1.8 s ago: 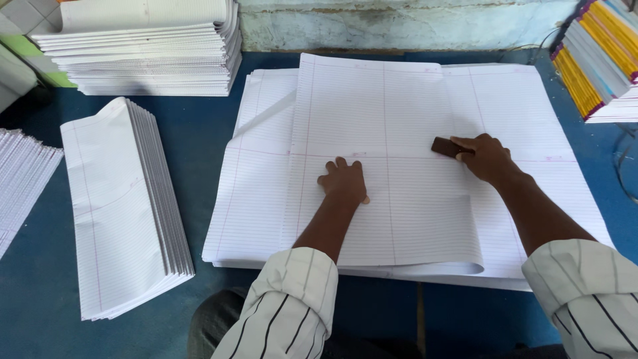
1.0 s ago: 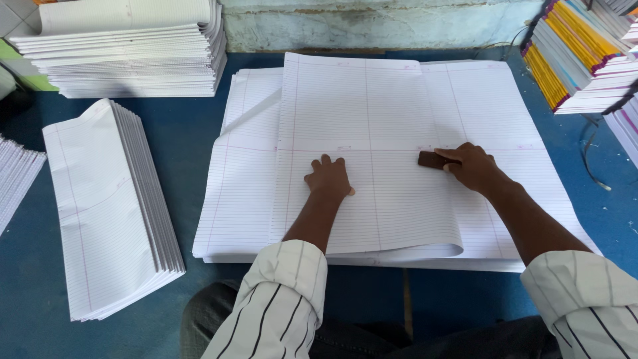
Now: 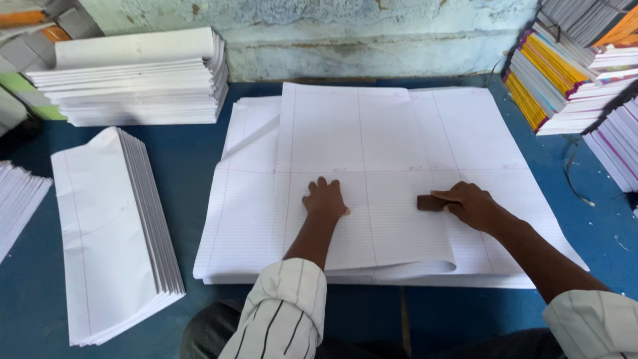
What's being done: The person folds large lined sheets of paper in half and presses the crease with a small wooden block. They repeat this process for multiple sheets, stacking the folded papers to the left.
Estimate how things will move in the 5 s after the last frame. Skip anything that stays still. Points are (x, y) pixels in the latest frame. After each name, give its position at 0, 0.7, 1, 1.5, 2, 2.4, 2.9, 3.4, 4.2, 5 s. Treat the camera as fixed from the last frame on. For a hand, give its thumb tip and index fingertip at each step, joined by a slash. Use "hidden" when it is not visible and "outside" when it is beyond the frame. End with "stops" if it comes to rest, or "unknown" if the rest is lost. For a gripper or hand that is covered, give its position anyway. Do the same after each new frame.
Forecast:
flat brown wooden block: (434, 203) (445, 245) (454, 258) (457, 258) (515, 215) (508, 210) stops
large folded lined paper sheet: (363, 177) (361, 180) (362, 179) (360, 178) (362, 178) (363, 178) (362, 178) (364, 177) (378, 173) (374, 174)
left hand: (349, 215)/(334, 186) (346, 215)/(332, 188) (346, 214)/(331, 186) (346, 212)/(332, 185) (348, 211)/(334, 185) (349, 211)/(335, 186) (349, 211)/(334, 184) (298, 190)/(288, 180) (292, 195)/(291, 195) (309, 192)/(301, 181)
right hand: (448, 210)/(433, 195) (460, 248)/(438, 230) (466, 256)/(441, 242) (471, 255)/(451, 243) (522, 211)/(522, 197) (512, 214)/(510, 203) (447, 206)/(452, 202) (434, 202)/(445, 197) (448, 188)/(458, 181) (422, 177)/(438, 162)

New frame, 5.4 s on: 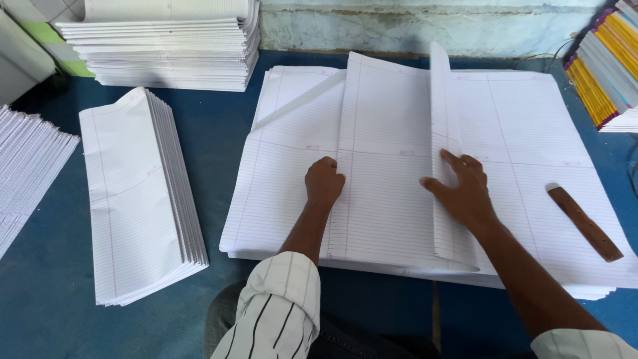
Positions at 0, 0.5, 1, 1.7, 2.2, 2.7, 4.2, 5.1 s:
large folded lined paper sheet: (404, 163) (396, 160) (394, 159) (385, 160) (381, 157) stops
right hand: (421, 182)/(445, 155) (426, 171)/(431, 152) (409, 182)/(441, 148) (375, 188)/(401, 151) (366, 189)/(394, 152) (390, 168)/(408, 145) (376, 178)/(405, 148) (377, 179)/(405, 148)

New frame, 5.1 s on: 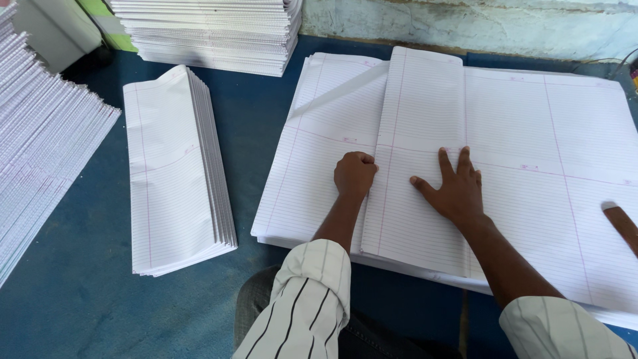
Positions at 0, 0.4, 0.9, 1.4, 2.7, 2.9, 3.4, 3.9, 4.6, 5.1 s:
flat brown wooden block: (623, 227) (623, 227) (623, 227) (623, 227) (623, 227) (628, 237) (636, 253) (610, 230) (482, 163) (470, 184)
left hand: (376, 167)/(372, 163) (376, 167)/(372, 163) (376, 168)/(372, 165) (376, 168)/(373, 165) (377, 161)/(380, 154) (377, 167)/(379, 162) (386, 173)/(385, 164) (385, 172)/(384, 164) (389, 173)/(389, 162) (391, 171)/(391, 151)
right hand: (413, 181)/(445, 152) (412, 181)/(445, 153) (412, 182)/(445, 153) (413, 183)/(446, 152) (530, 175)/(541, 165) (579, 204)/(596, 188) (605, 239)/(611, 222) (589, 230)/(595, 217) (467, 176)/(462, 156) (456, 198)/(450, 180)

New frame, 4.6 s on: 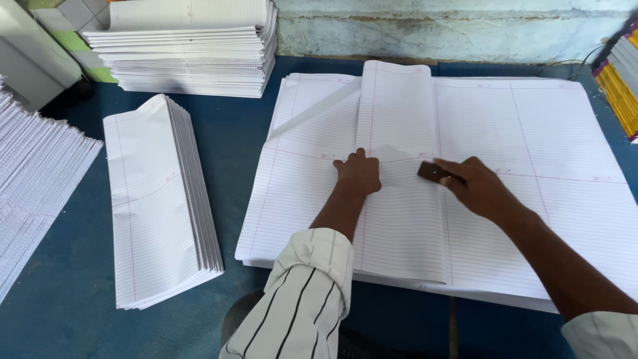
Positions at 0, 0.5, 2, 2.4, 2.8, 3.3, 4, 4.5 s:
flat brown wooden block: (437, 174) (429, 194) (429, 161) (428, 149) (426, 134) (422, 112) (419, 91) (421, 77)
right hand: (443, 180)/(437, 161) (435, 202)/(429, 184) (435, 170)/(429, 157) (436, 159)/(430, 146) (433, 144)/(427, 131) (431, 125)/(427, 112) (428, 105)/(427, 94) (428, 90)/(431, 78)

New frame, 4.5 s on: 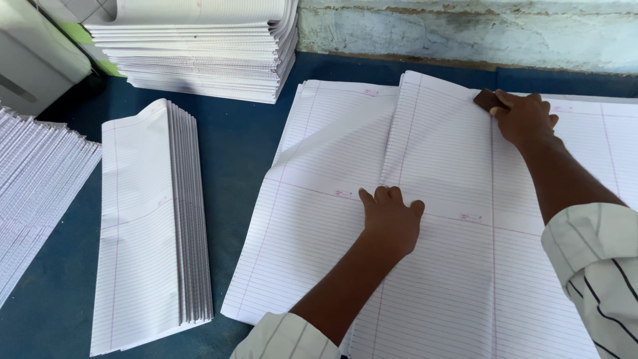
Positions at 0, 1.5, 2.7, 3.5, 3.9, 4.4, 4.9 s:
flat brown wooden block: (488, 101) (479, 182) (478, 234) (482, 281) (478, 313) (479, 354) outside
large folded lined paper sheet: (437, 214) (437, 225) (438, 219) (443, 224) (439, 231) (442, 235) (440, 237)
left hand: (404, 228)/(407, 209) (403, 234)/(409, 215) (427, 294)/(407, 214) (434, 297)/(395, 226) (433, 304)/(378, 243) (431, 299)/(370, 237) (429, 302)/(371, 240)
right hand: (491, 110)/(497, 94) (488, 192)/(485, 170) (487, 248)/(484, 223) (497, 295)/(489, 267) (496, 332)/(482, 299) outside/(478, 335) outside/(474, 358)

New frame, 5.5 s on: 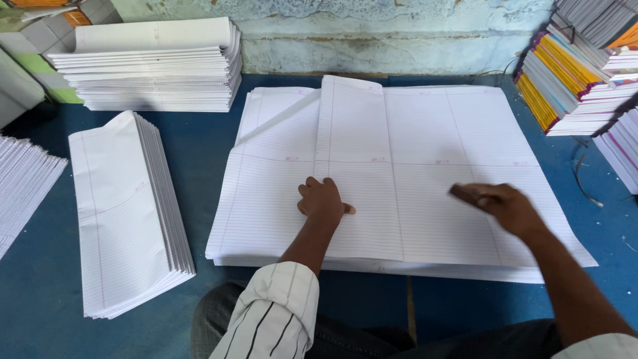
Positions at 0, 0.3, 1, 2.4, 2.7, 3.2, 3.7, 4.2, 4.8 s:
flat brown wooden block: (473, 197) (578, 195) (585, 281) hidden hidden hidden hidden hidden hidden
large folded lined paper sheet: (355, 166) (355, 162) (353, 162) (356, 162) (356, 160) (357, 155) (355, 157) (318, 147) (196, 153)
left hand: (357, 212)/(326, 194) (358, 209)/(327, 192) (357, 209)/(326, 190) (358, 207)/(326, 187) (357, 206)/(326, 186) (343, 185)/(314, 173) (328, 187)/(319, 188) (291, 176)/(280, 166) (171, 192)/(166, 184)
right hand: (480, 200)/(468, 186) (576, 203)/(580, 189) (575, 252)/(584, 247) (393, 199)/(408, 191) (387, 197)/(394, 200) (385, 196)/(392, 189) (383, 196)/(388, 190) (347, 185)/(355, 176) (228, 188)/(235, 172)

